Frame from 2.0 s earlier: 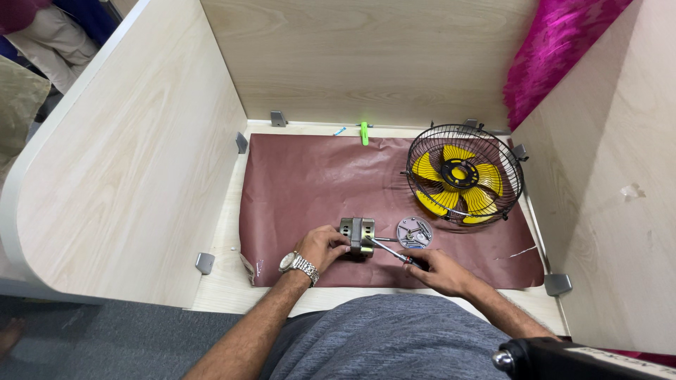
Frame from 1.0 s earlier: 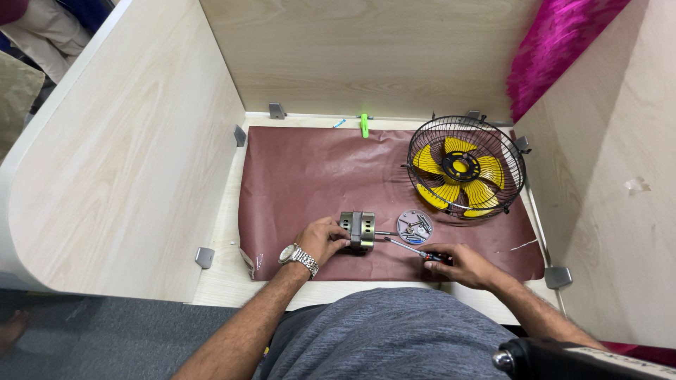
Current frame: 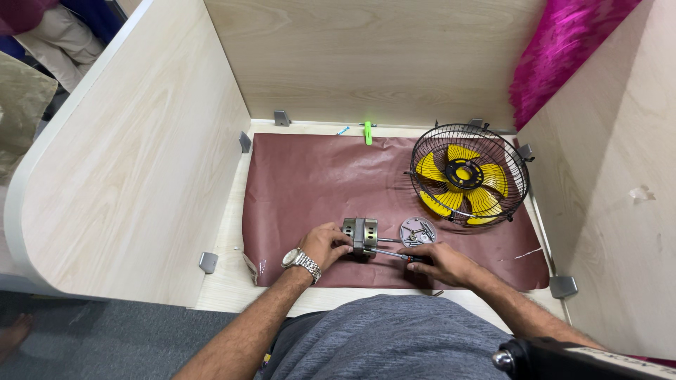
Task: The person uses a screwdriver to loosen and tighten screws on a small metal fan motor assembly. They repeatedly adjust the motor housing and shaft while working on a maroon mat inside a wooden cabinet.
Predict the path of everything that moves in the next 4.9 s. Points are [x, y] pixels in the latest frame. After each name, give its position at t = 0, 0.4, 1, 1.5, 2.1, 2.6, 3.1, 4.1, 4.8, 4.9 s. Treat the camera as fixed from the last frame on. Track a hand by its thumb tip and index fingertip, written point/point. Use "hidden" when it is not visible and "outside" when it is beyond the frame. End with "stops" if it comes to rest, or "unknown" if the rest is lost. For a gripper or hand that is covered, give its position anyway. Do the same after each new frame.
red and black screwdriver: [407, 256] [408, 255] [405, 258] [408, 260] [416, 249] [418, 243] stops
right hand: [408, 269]/[399, 251] [409, 264]/[409, 252] [406, 265]/[407, 262] [414, 273]/[405, 250] [451, 230]/[441, 230] [446, 241]/[441, 243] [440, 237]/[439, 244] [436, 233]/[441, 245] [438, 243]/[438, 238] [443, 239]/[438, 235]

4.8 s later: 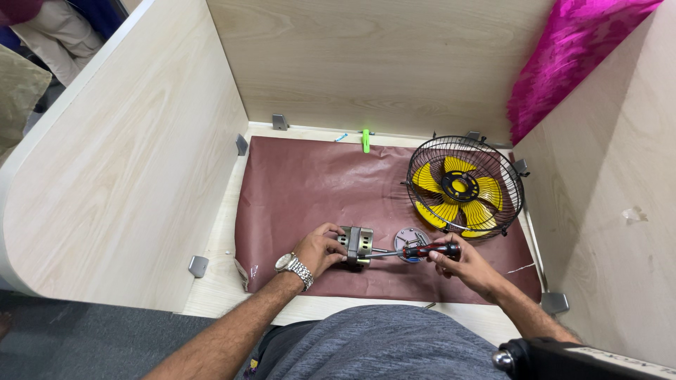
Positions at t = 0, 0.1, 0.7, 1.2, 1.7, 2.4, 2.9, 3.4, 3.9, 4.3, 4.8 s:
right hand: [434, 255]/[433, 249] [438, 251]/[434, 247] [433, 269]/[430, 266] [434, 258]/[436, 260] [435, 256]/[436, 258] [434, 256]/[438, 262] [438, 252]/[437, 257] [436, 256]/[437, 263] [439, 260]/[438, 262] [440, 249]/[432, 253] [431, 270]/[426, 266]

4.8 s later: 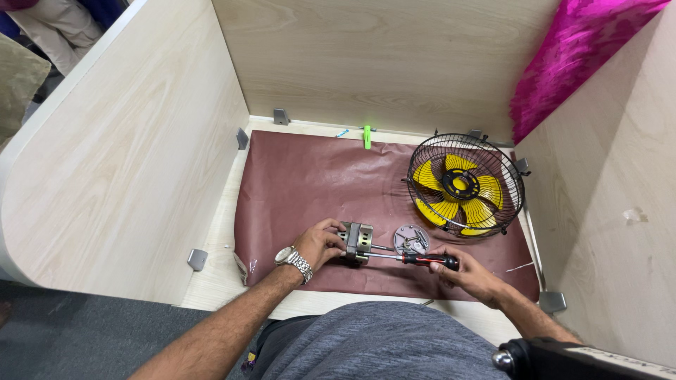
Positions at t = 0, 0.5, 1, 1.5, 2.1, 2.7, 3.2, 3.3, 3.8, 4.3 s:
metal fan motor: [354, 241] [355, 244] [355, 245] [354, 243] [355, 243] [355, 238] [358, 238] [356, 239] [347, 258] [347, 260]
red and black screwdriver: [412, 259] [414, 257] [413, 259] [412, 260] [412, 266] [474, 274] [460, 265] stops
long metal bolt: [428, 302] [428, 302] [428, 302] [428, 302] [428, 302] [428, 302] [428, 302] [428, 302] [422, 275] [417, 251]
left hand: [342, 254]/[344, 250] [342, 256]/[344, 252] [342, 255]/[341, 252] [341, 254]/[341, 250] [343, 255]/[343, 251] [364, 257]/[346, 217] [375, 260]/[350, 220] [372, 260]/[346, 221] [362, 284]/[329, 236] [360, 288]/[330, 238]
right hand: [430, 268]/[426, 264] [434, 263]/[434, 255] [431, 259]/[435, 270] [431, 267]/[434, 260] [429, 276]/[431, 271] [483, 295]/[486, 289] [460, 292]/[471, 267] [441, 293]/[441, 276] [420, 306]/[419, 299] [413, 253]/[418, 248]

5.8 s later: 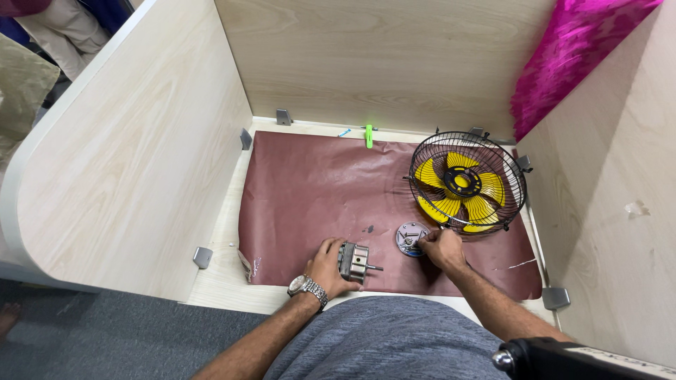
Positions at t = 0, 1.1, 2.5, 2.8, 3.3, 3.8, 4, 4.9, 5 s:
metal fan motor: [352, 262] [351, 241] stops
long metal bolt: hidden [423, 245] hidden hidden hidden [371, 259] [371, 266] hidden hidden
left hand: [359, 288]/[342, 238] [344, 272]/[324, 230] [335, 272]/[312, 242] [329, 270]/[305, 241] [337, 265]/[331, 251] [365, 267]/[366, 255] [366, 271]/[366, 259] [333, 263]/[337, 258] [332, 263]/[334, 260]
right hand: [420, 243]/[425, 244] [439, 240]/[435, 239] [400, 236]/[405, 231] [400, 235]/[403, 231] [400, 244]/[406, 241] [380, 259]/[377, 264] [376, 260]/[370, 265] [385, 278]/[383, 280] [388, 277]/[385, 275]

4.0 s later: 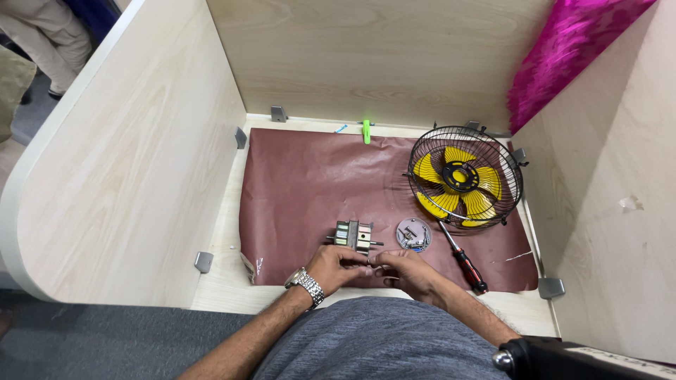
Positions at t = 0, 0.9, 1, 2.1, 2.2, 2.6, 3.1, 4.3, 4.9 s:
left hand: [368, 272]/[368, 259] [334, 263]/[337, 258] [333, 264]/[334, 260] [342, 254]/[343, 254] [341, 254]/[343, 254] [345, 253]/[345, 253] [349, 259]/[345, 253] [348, 276]/[339, 248] [340, 249]/[342, 252]
right hand: [377, 260]/[371, 264] [386, 275]/[383, 278] [388, 274]/[385, 272] [366, 251]/[366, 256] [365, 252]/[364, 258] [363, 251]/[363, 260] [361, 254]/[360, 263] [359, 256]/[360, 254] [355, 253]/[361, 255]

